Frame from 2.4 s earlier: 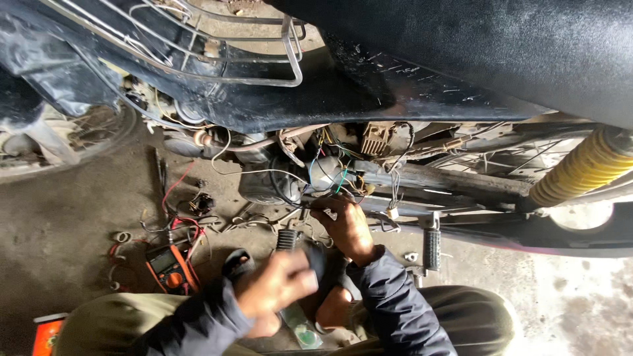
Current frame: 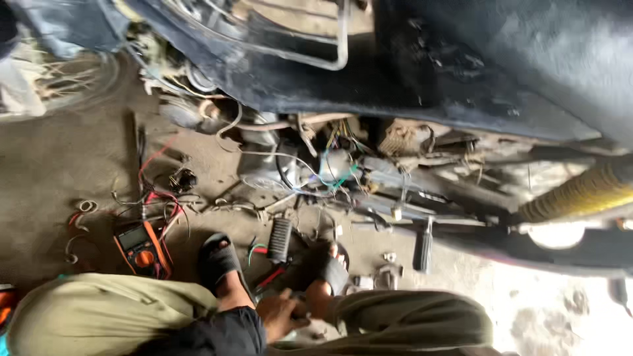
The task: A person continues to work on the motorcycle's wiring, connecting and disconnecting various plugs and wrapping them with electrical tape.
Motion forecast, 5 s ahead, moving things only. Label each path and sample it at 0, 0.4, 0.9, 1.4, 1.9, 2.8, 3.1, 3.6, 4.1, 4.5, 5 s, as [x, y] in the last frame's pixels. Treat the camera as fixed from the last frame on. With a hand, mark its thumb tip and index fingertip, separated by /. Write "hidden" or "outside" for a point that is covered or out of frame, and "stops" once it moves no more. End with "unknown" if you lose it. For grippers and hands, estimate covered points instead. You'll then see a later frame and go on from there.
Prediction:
black-sleeved wire bundle: [309, 193] [309, 193] [309, 193] [317, 209] [321, 212] [318, 210] [319, 211] [319, 214] [325, 205] [326, 214] [328, 213]
strip of black tape: hidden [324, 253] [315, 242] [317, 218] [321, 220] [318, 217] [318, 218] [314, 222] [318, 203] [319, 209] [319, 213]
left hand: [311, 328]/[303, 323] [314, 277]/[309, 235] [315, 245]/[315, 244] [315, 217]/[312, 211] [311, 221]/[309, 219] [317, 215]/[317, 215] [317, 216]/[317, 217] [314, 238]/[314, 243] [321, 201]/[321, 208] [321, 197]/[307, 226] [316, 228]/[317, 217]
right hand: [411, 349]/[417, 347] [327, 266]/[329, 252] [309, 248]/[311, 231] [320, 214]/[322, 209] [326, 214]/[327, 208] [320, 224]/[324, 207] [324, 223]/[323, 214] [327, 219]/[321, 212] [325, 219]/[328, 213] [320, 219]/[323, 208] [326, 218]/[324, 212]

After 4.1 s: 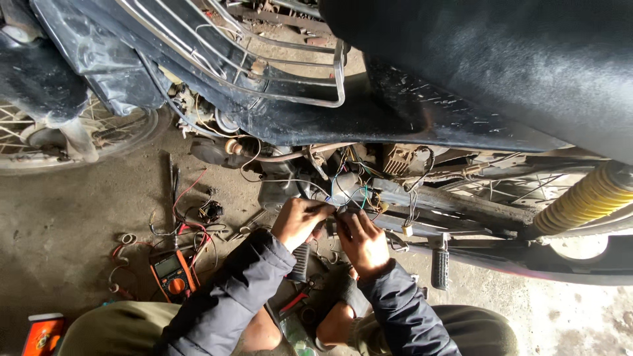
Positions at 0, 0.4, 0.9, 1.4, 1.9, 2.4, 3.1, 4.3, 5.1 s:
black-sleeved wire bundle: [333, 211] [332, 215] [333, 216] [335, 217] [340, 216] [338, 215] [343, 217] [361, 212] [344, 205]
strip of black tape: [330, 213] [330, 217] [332, 221] [332, 221] [337, 216] [335, 225] [338, 227] [355, 215] [340, 208]
left hand: [332, 211]/[334, 218] [331, 206]/[320, 234] [329, 236]/[330, 226] [329, 224]/[330, 232] [330, 201]/[335, 199] [328, 228]/[327, 218] [336, 234]/[333, 233] [357, 216]/[355, 221] [328, 211]/[337, 204]
right hand: [338, 227]/[340, 221] [332, 226]/[334, 216] [338, 225]/[336, 220] [341, 229]/[340, 223] [341, 227]/[341, 222] [342, 225]/[340, 220] [347, 223]/[347, 222] [353, 227]/[354, 221] [345, 219]/[343, 210]

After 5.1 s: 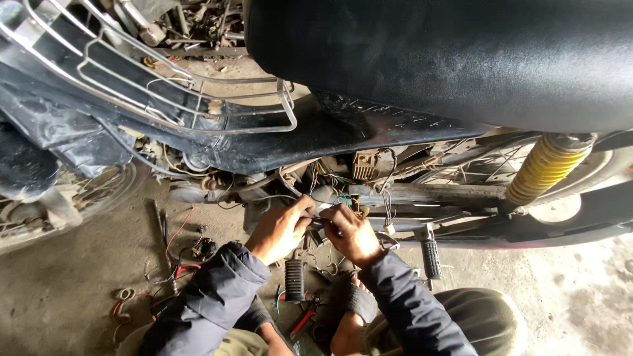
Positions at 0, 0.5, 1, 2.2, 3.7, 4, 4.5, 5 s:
black-sleeved wire bundle: [318, 218] [309, 223] [314, 221] [315, 219] [310, 219] [314, 221] [307, 226] [308, 223]
left hand: [306, 226]/[312, 218] [303, 232]/[307, 225] [305, 241]/[314, 233] [304, 237]/[314, 232] [303, 239]/[314, 230] [301, 244]/[310, 233] [300, 234]/[305, 234] [293, 243]/[305, 230]
right hand: [325, 229]/[321, 221] [322, 244]/[308, 231] [314, 221]/[312, 220] [314, 224]/[314, 229] [311, 224]/[314, 236] [319, 233]/[321, 221] [318, 239]/[313, 231] [313, 228]/[318, 228]

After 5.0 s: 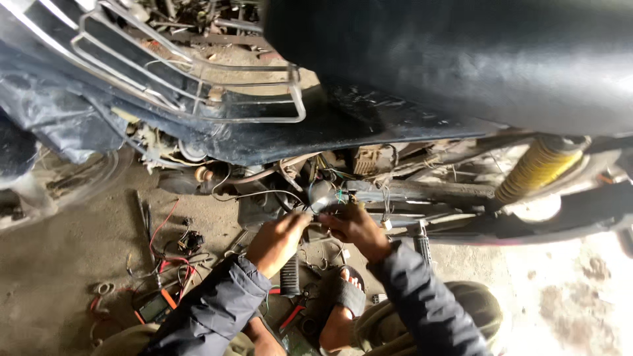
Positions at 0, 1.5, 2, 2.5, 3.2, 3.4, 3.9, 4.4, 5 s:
roll of black electrical tape: [308, 325] [308, 325] [308, 325] [310, 320] [315, 307] [330, 272] [315, 258] [314, 264] [322, 269]
left hand: [297, 237]/[311, 224] [297, 241]/[305, 235] [296, 232]/[305, 222] [307, 246]/[312, 234] [314, 254]/[307, 230] [318, 290]/[322, 265] [318, 295]/[315, 280] [321, 286]/[321, 274] [320, 294]/[320, 282]
right hand: [322, 222]/[325, 223] [311, 234]/[311, 232] [307, 236]/[310, 232] [295, 330]/[301, 316] [315, 291]/[311, 295] [336, 273]/[338, 259] [331, 268]/[328, 254] [333, 276]/[334, 269] [342, 273]/[333, 256]

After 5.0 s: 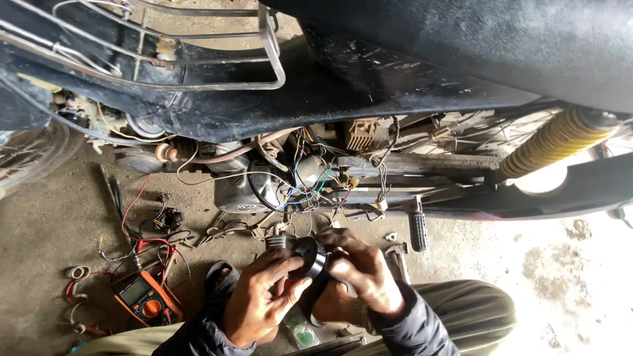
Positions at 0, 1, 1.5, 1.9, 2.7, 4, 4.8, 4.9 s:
roll of black electrical tape: [310, 257] hidden hidden hidden [289, 311] stops
black-sleeved wire bundle: [293, 208] [293, 208] [293, 208] [293, 208] [293, 208] [305, 218] [307, 223] [305, 223]
strip of black tape: hidden hidden hidden hidden [299, 244] [303, 223] stops

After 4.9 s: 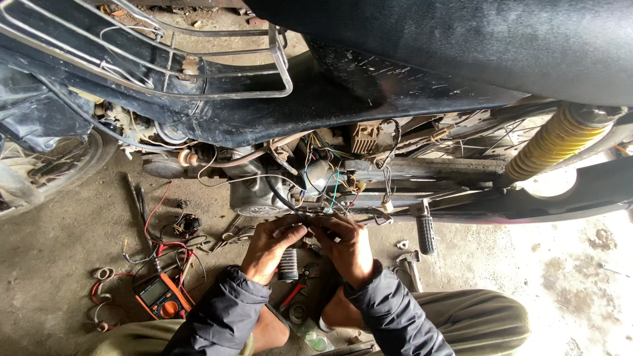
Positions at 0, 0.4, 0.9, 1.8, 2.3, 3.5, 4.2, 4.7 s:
left hand: [303, 229]/[306, 222] [305, 225]/[305, 225] [313, 243]/[313, 234] [306, 225]/[306, 249] [304, 246]/[306, 218] [283, 236]/[286, 227] [298, 244]/[296, 238] [313, 230]/[315, 223]
right hand: [313, 230]/[311, 222] [319, 234]/[314, 230] [316, 228]/[315, 224] [322, 237]/[320, 234] [321, 237]/[321, 233] [308, 228]/[310, 218] [311, 230]/[312, 225] [317, 233]/[319, 233]

